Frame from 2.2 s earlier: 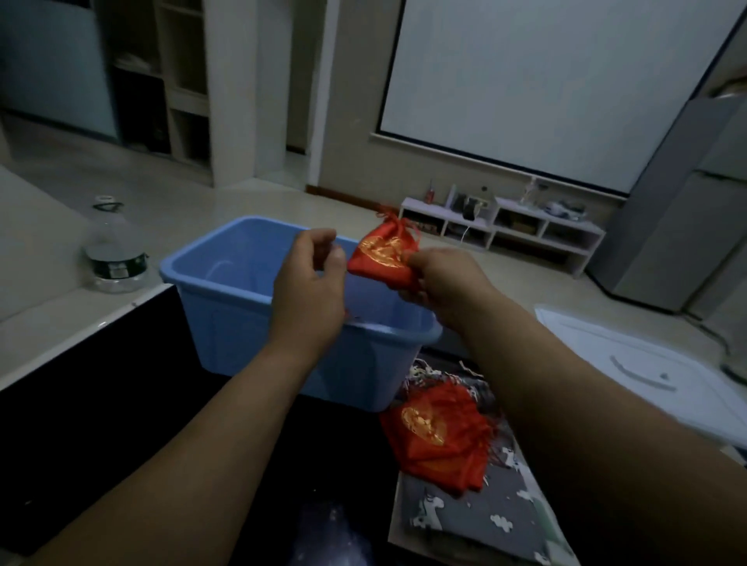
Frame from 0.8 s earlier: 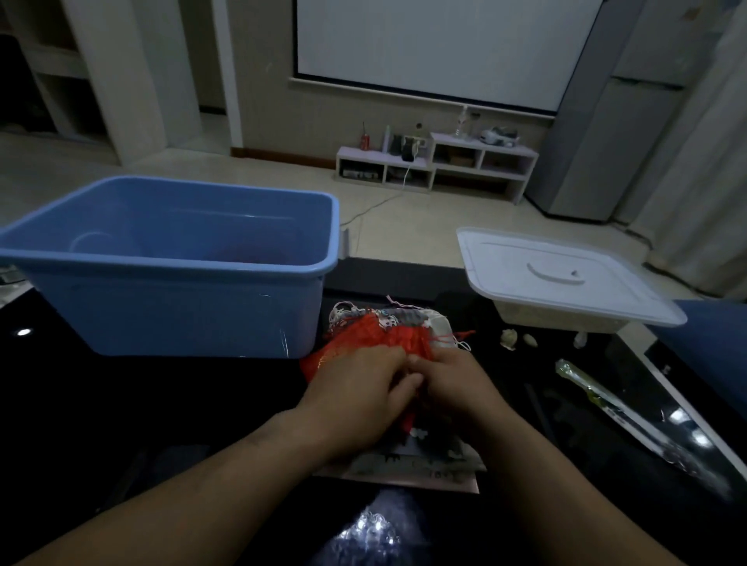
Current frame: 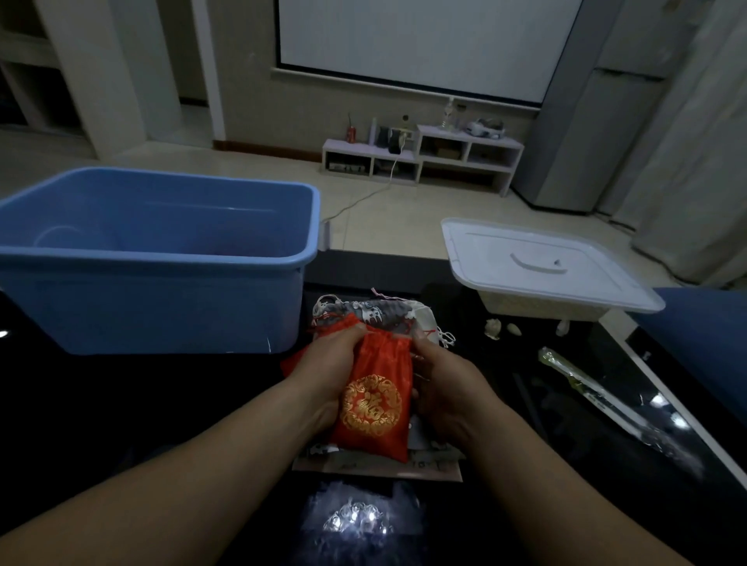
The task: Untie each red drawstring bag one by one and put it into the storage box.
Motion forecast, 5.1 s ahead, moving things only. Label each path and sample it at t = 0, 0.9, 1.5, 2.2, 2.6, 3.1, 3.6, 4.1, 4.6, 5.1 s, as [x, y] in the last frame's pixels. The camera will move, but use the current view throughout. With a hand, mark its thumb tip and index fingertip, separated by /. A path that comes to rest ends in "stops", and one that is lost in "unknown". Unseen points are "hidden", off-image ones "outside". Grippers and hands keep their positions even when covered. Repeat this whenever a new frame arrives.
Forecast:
red drawstring bag with gold emblem: [376, 394] [380, 397] [383, 403] [378, 404] [376, 404] [368, 409] [376, 405] stops
left hand: [369, 330]/[383, 342] [363, 306]/[376, 324] [379, 313]/[389, 334] [368, 328]/[379, 336] [357, 315]/[368, 340] [406, 300]/[417, 337] [373, 360]/[386, 342] [372, 360]/[362, 375] [380, 369]/[372, 369] [380, 370]/[372, 370]
right hand: [409, 330]/[387, 347] [430, 316]/[418, 341] [400, 342]/[396, 331] [386, 361]/[384, 369] [385, 357]/[381, 362] [389, 382]/[377, 377] [385, 355]/[379, 373] [381, 360]/[379, 363] [388, 361]/[386, 362] [386, 365]/[385, 359]

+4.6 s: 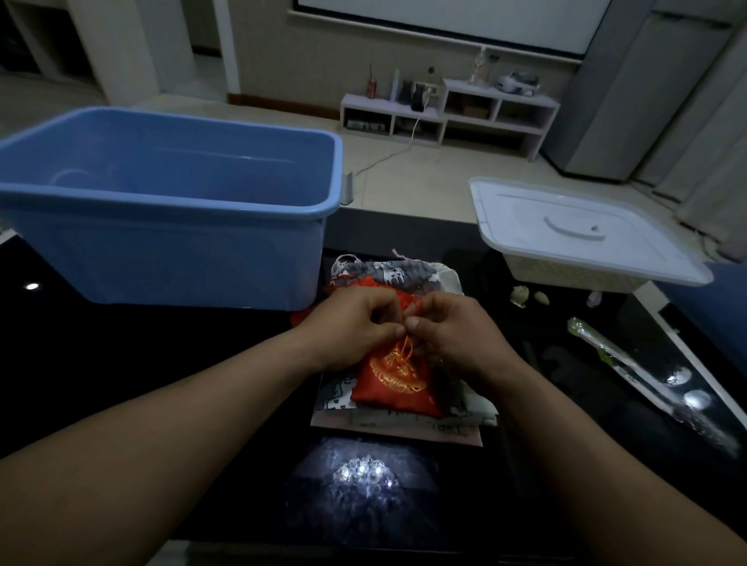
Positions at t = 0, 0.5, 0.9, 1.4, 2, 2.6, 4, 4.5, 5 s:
red drawstring bag with gold emblem: [396, 369] [396, 370] [399, 373] [398, 377] [399, 375] [400, 379] [404, 380] [399, 357] [253, 111]
left hand: [402, 330]/[394, 329] [401, 331]/[393, 330] [404, 333]/[402, 328] [405, 332]/[394, 337] [403, 333]/[399, 335] [405, 338]/[400, 338] [395, 324]/[382, 340] [395, 316]/[383, 325] [134, 118]/[142, 123]
right hand: [411, 323]/[409, 323] [408, 326]/[408, 321] [408, 326]/[410, 323] [409, 327]/[408, 326] [414, 340]/[411, 339] [408, 344]/[415, 343] [439, 357]/[437, 352] [411, 304]/[409, 316] [261, 98]/[264, 110]

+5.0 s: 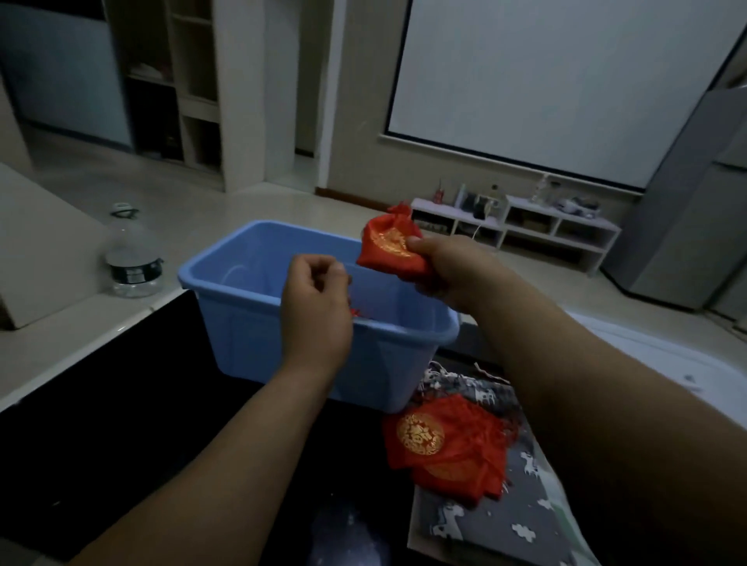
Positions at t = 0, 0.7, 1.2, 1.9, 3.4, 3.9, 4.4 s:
red drawstring bag with gold emblem: [392, 245] [353, 305] stops
red drawstring bag with gold emblem: [434, 433] [470, 445] [504, 473] [496, 486] [503, 511] [505, 537] [461, 534]
left hand: [335, 261]/[338, 264] [467, 456]/[453, 437] [505, 427]/[498, 442] [489, 399]/[514, 425] [513, 417]/[510, 448] [514, 388]/[515, 440] [548, 401]/[558, 422]
right hand: [410, 244]/[409, 251] [504, 445]/[497, 454] [512, 411]/[489, 422] [525, 427]/[510, 423] [507, 456]/[500, 438] [501, 455]/[498, 469] [497, 477]/[487, 478]

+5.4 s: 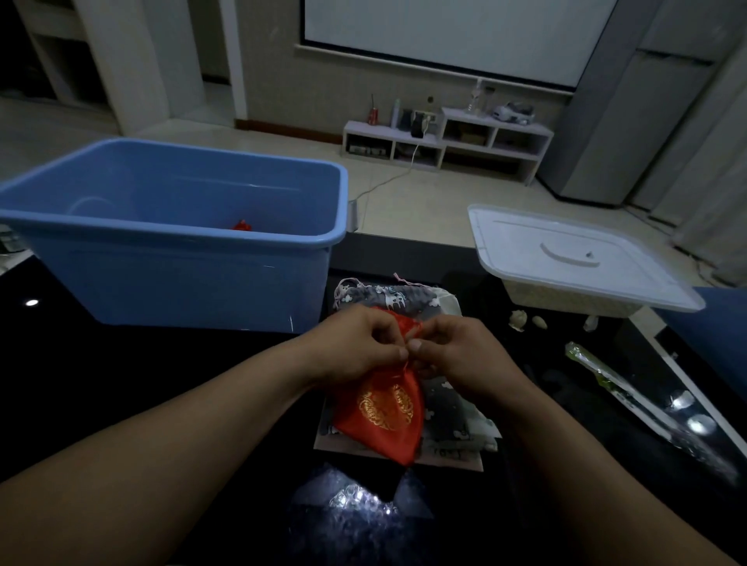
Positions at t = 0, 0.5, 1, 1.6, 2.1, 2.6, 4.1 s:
red drawstring bag with gold emblem: [385, 405] [395, 408] [404, 409] [420, 400] [412, 378] [369, 282] hidden
red drawstring bag with gold emblem: hidden hidden hidden hidden hidden [348, 365] [409, 362]
left hand: [406, 353]/[400, 356] [406, 355]/[393, 359] [402, 355]/[398, 358] [405, 350]/[392, 355] [401, 308]/[396, 337] [347, 240]/[353, 232] [419, 331]/[391, 353]
right hand: [411, 347]/[408, 346] [412, 350]/[410, 346] [408, 353]/[403, 351] [412, 344]/[412, 346] [435, 323]/[433, 329] [398, 261]/[386, 275] [422, 326]/[406, 340]

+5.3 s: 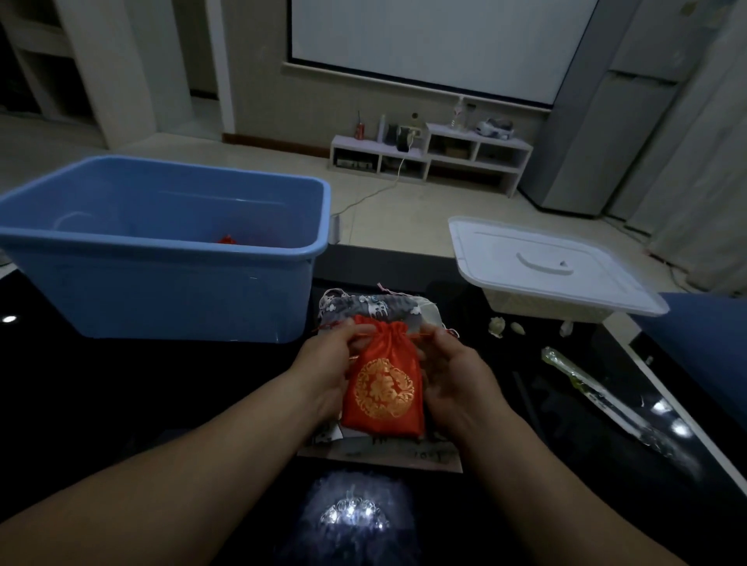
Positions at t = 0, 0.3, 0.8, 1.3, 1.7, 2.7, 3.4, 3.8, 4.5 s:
red drawstring bag with gold emblem: [384, 382] [379, 392] [390, 384] [388, 391] [388, 395] [392, 418] [397, 422] stops
left hand: [359, 322]/[383, 333] [353, 323]/[374, 344] [387, 306]/[395, 328] [379, 363]/[406, 326] [386, 340]/[391, 334] [399, 322]/[396, 342] [388, 361]/[385, 354] [411, 310]/[413, 281] [394, 352]/[386, 370]
right hand: [433, 330]/[418, 329] [442, 347]/[451, 352] [415, 305]/[399, 318] [415, 310]/[399, 326] [433, 324]/[417, 335] [396, 359]/[393, 340] [397, 360]/[391, 361] [397, 360]/[394, 371] [401, 360]/[400, 362]

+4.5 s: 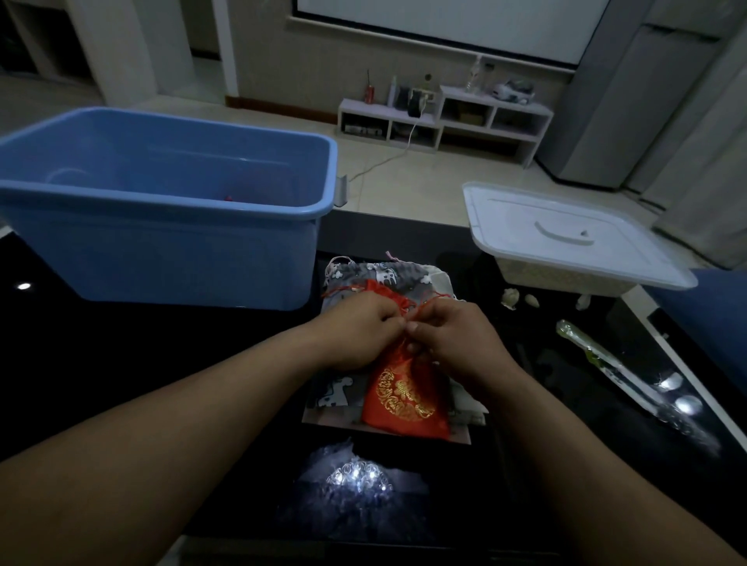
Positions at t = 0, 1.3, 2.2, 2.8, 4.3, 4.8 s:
red drawstring bag with gold emblem: [405, 391] [416, 389] [412, 391] [414, 386] [257, 143] hidden
left hand: [403, 321]/[394, 339] [404, 339]/[410, 336] [404, 336]/[412, 338] [398, 339]/[390, 343] [180, 108]/[179, 91] [362, 244]/[368, 249]
right hand: [410, 329]/[408, 331] [408, 339]/[409, 337] [409, 340]/[409, 338] [412, 340]/[414, 340] [276, 122]/[287, 142] [416, 275]/[413, 298]

